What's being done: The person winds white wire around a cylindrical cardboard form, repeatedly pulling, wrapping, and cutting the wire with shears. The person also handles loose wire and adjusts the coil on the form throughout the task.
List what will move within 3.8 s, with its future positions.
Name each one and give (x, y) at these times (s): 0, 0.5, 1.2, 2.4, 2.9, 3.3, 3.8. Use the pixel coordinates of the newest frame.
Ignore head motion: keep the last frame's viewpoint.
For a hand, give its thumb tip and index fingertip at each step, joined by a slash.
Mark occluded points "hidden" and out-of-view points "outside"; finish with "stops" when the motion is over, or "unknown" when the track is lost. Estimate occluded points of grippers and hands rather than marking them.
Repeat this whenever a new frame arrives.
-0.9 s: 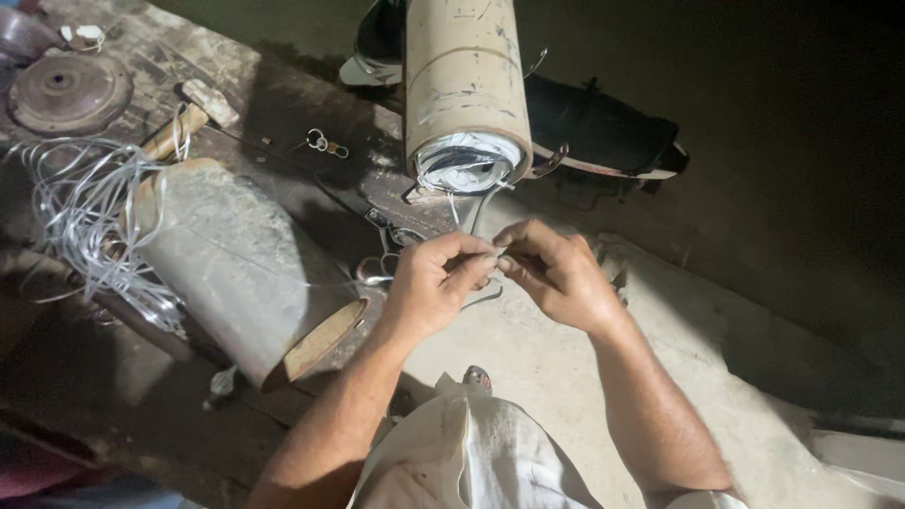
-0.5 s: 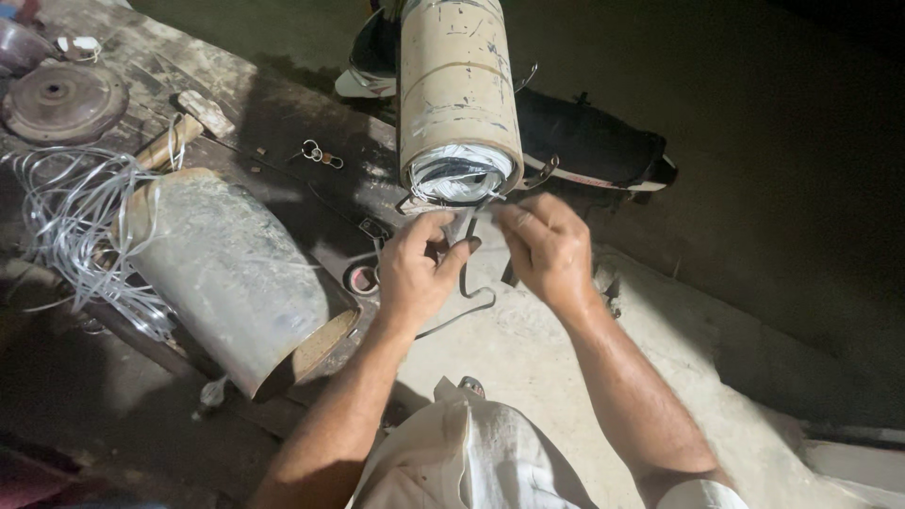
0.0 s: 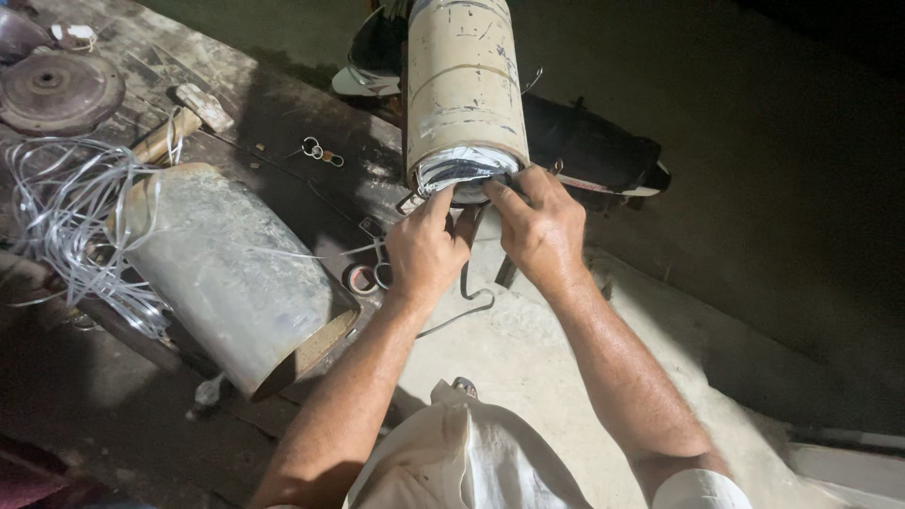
white wire strand: (472, 178) (475, 187) (468, 253) (445, 255) (457, 260) (454, 258) (447, 234)
left hand: (470, 213)/(457, 179) (463, 211)/(463, 195) (477, 292)/(468, 280) (453, 302)/(463, 305) (461, 313)/(474, 318) (453, 315)/(460, 320) (430, 267)/(424, 247)
right hand: (505, 199)/(490, 181) (495, 197)/(490, 182) (477, 256)/(469, 266) (455, 211)/(453, 225) (463, 201)/(458, 209) stops

